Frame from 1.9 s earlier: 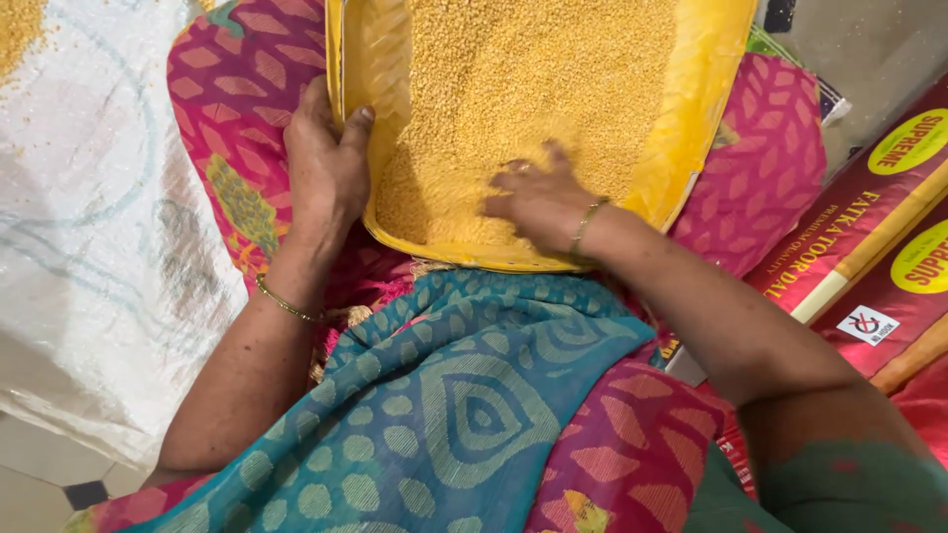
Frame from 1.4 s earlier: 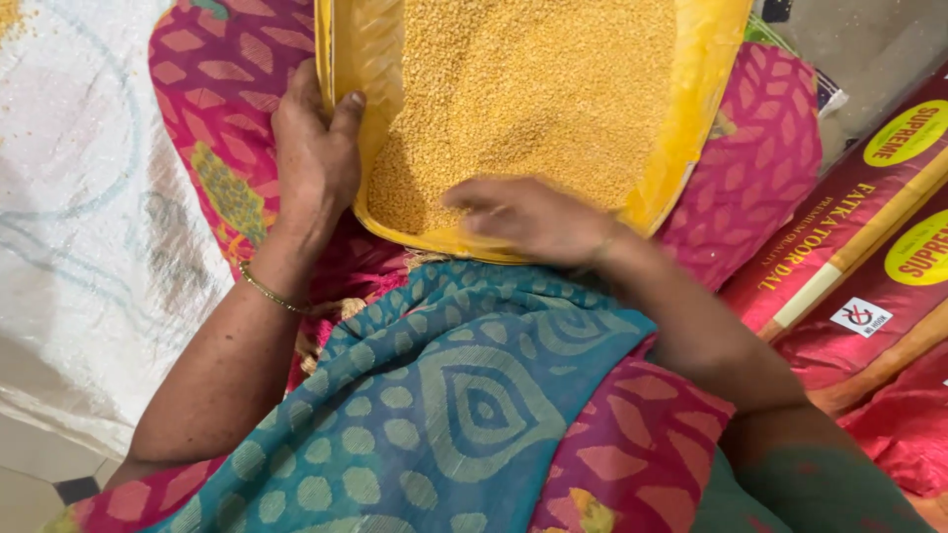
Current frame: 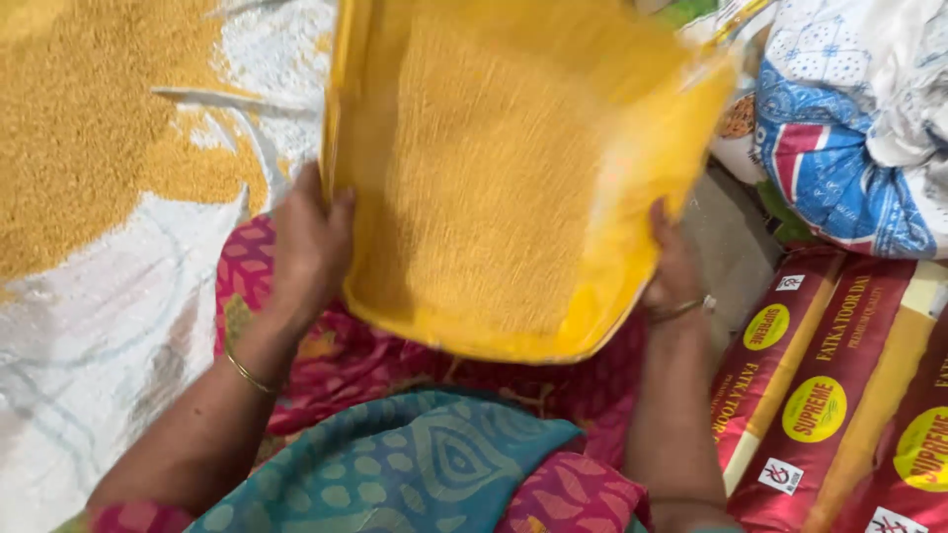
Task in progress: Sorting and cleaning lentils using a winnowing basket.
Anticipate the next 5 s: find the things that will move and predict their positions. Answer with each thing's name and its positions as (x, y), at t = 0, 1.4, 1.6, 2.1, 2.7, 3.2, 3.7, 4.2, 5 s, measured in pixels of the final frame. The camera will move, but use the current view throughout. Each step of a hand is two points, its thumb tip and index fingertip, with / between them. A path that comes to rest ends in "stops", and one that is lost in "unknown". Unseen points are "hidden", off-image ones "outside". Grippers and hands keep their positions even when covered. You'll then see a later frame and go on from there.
yellow winnowing basket: (507, 166) (541, 202) (583, 147) (579, 171) (590, 164) (535, 238) (504, 273) (499, 263) (528, 232)
left hand: (346, 189)/(329, 180) (352, 218)/(335, 203) (368, 183)/(346, 157) (346, 215)/(321, 199) (353, 227)/(324, 213) (362, 243)/(345, 232) (370, 257)/(355, 253) (369, 238)/(357, 228) (361, 252)/(340, 247)
right hand: (660, 204)/(634, 188) (708, 259)/(688, 244) (732, 230)/(708, 209) (762, 250)/(728, 224) (766, 260)/(746, 231) (695, 281)/(676, 265) (635, 289)/(612, 280) (631, 275)/(608, 264) (679, 281)/(657, 272)

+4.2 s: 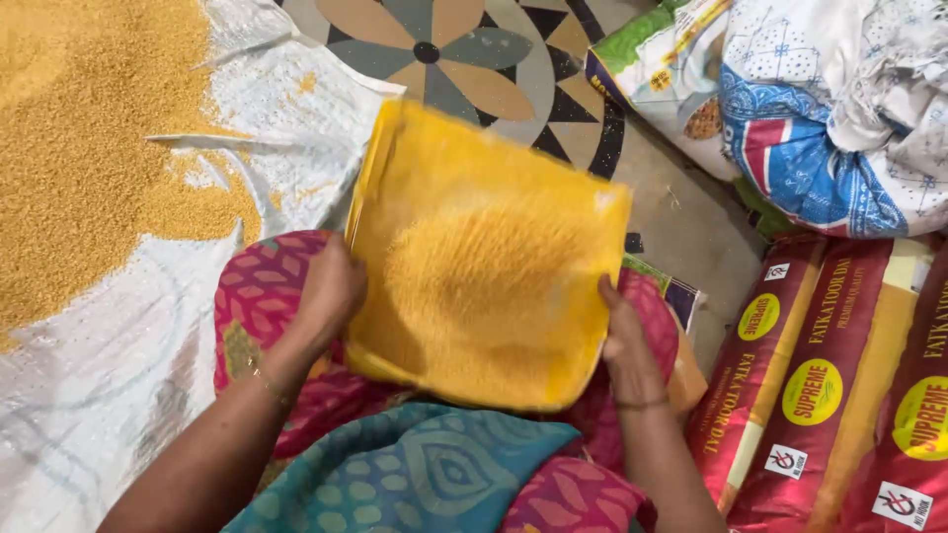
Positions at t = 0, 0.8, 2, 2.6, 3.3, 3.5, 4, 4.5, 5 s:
yellow winnowing basket: (481, 266) (503, 232) (493, 245) (524, 164) (514, 149) (540, 104) (463, 263) (453, 258) (449, 252)
left hand: (355, 252)/(343, 243) (345, 261)/(325, 259) (345, 260)/(336, 253) (341, 192)/(318, 168) (322, 189)/(300, 173) (323, 150)/(292, 113) (347, 281)/(328, 277) (344, 276)/(328, 272) (338, 270)/(323, 268)
right hand: (609, 269)/(587, 261) (652, 269)/(632, 263) (645, 252)/(618, 245) (684, 216)/(681, 192) (689, 197)/(682, 184) (736, 175)/(702, 151) (571, 281)/(564, 285) (496, 232)/(510, 214) (431, 371)/(396, 339)

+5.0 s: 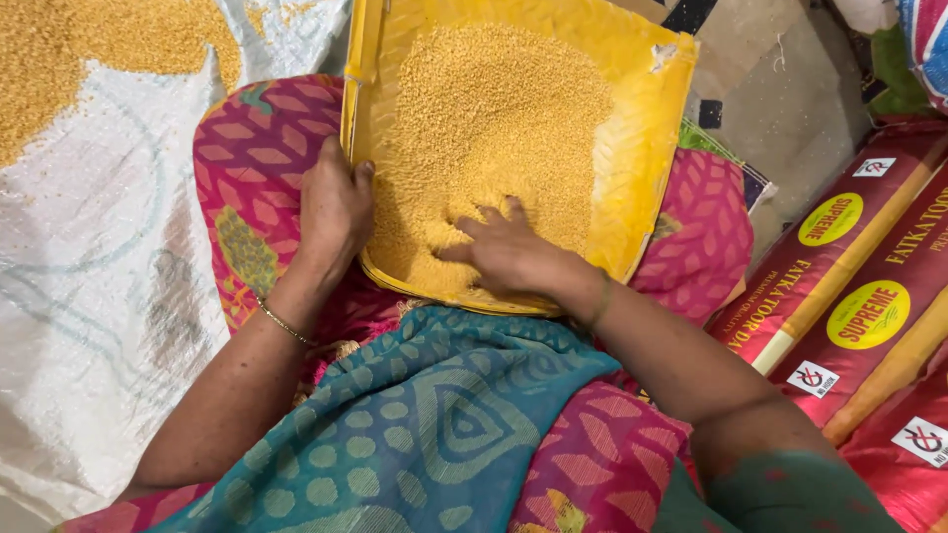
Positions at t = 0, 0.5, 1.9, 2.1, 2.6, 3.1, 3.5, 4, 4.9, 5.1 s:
yellow winnowing basket: (511, 148) (512, 150) (773, 6) (523, 197) (736, 10) (734, 86) (531, 205) (584, 114) (623, 169) (695, 76)
left hand: (368, 163)/(348, 159) (370, 164)/(349, 157) (334, 62)/outside (361, 193)/(342, 179) (350, 97)/(300, 49) (326, 113)/(273, 68) (373, 198)/(355, 186) (380, 136)/(356, 116) (359, 211)/(325, 188) (397, 147)/(363, 110)
right hand: (477, 291)/(437, 250) (654, 159)/(677, 123) outside (681, 220)/(644, 196) outside outside (692, 218)/(662, 197) (722, 181)/(716, 162) (838, 225)/(821, 192) (841, 202)/(806, 160)

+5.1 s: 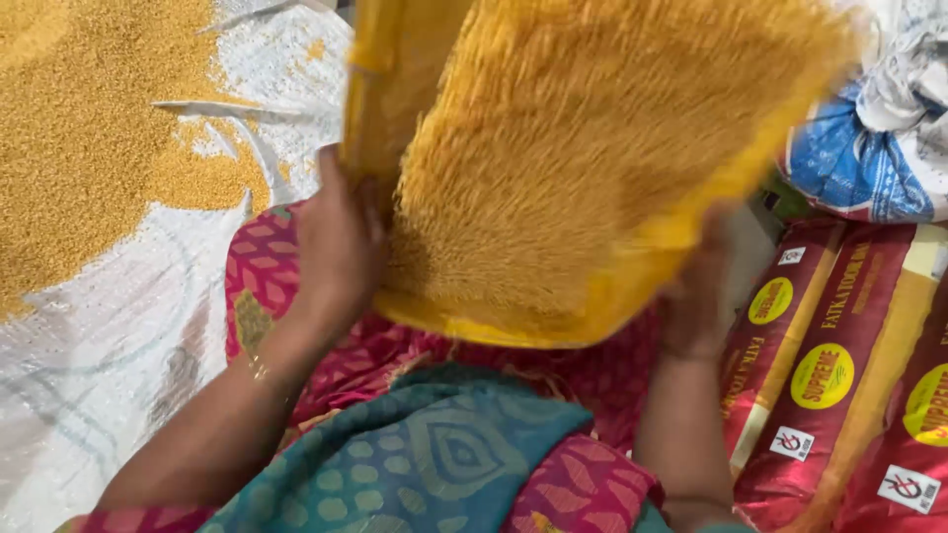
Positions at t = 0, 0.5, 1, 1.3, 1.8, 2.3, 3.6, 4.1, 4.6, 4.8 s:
yellow winnowing basket: (555, 141) (560, 155) (523, 215) (481, 255) (564, 105) (550, 117) (458, 248) stops
left hand: (370, 187)/(348, 165) (346, 214)/(319, 190) (337, 231)/(326, 229) (349, 254)/(335, 251) (356, 152)/(334, 128) (313, 139)/(292, 115) (347, 260)/(331, 267) stops
right hand: (688, 222)/(662, 201) (749, 209)/(715, 191) (684, 240)/(659, 222) (612, 257)/(596, 239) (712, 194)/(700, 177) (796, 156)/(776, 127) (391, 289)/(403, 230) (534, 315)/(509, 303) (567, 251)/(582, 234) (478, 274)/(501, 233)

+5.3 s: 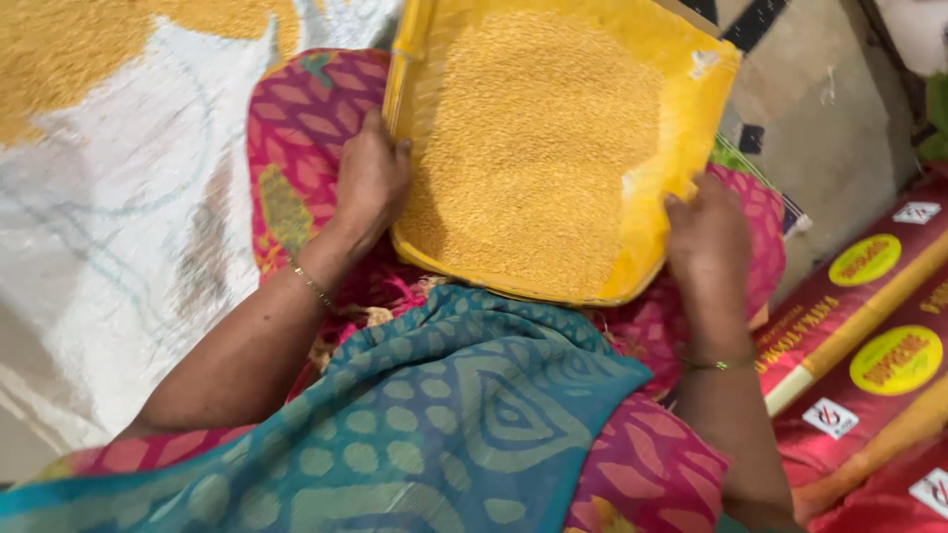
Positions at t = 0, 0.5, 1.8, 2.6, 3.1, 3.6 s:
yellow winnowing basket: (551, 141) (540, 107) outside (103, 227) (57, 207) (102, 112)
left hand: (406, 139)/(386, 126) (373, 167)/(333, 116) outside outside outside outside

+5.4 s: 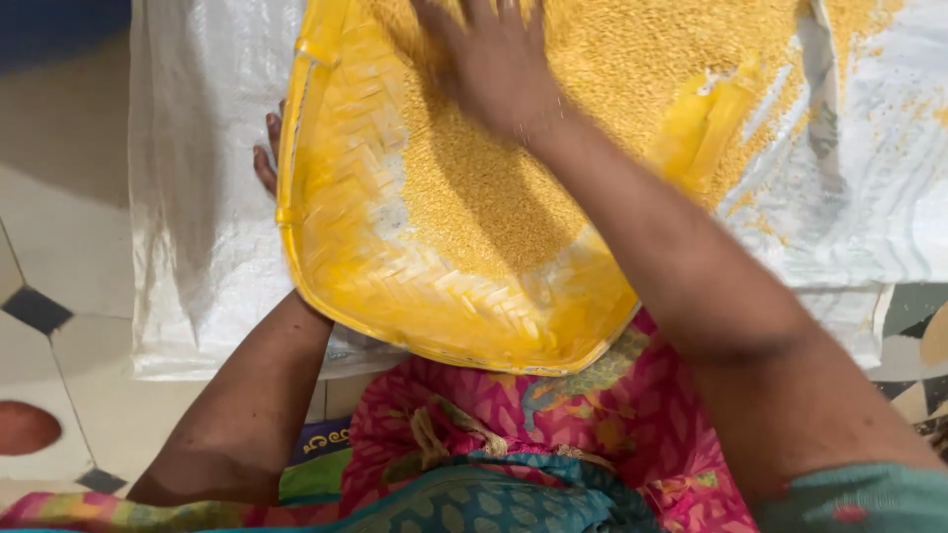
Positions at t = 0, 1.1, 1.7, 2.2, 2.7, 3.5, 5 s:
yellow winnowing basket: (496, 170) (469, 177) (481, 178) (487, 94) (541, 235) outside outside
left hand: (334, 213)/(293, 174) (347, 159)/(299, 113) (359, 153)/(304, 105) (307, 135)/(290, 104) (274, 381)/(274, 303) outside (734, 529)/(757, 512)
right hand: (445, 73)/outside outside (475, 91)/(458, 14) (619, 163)/(632, 137) (668, 291)/(685, 268) outside outside

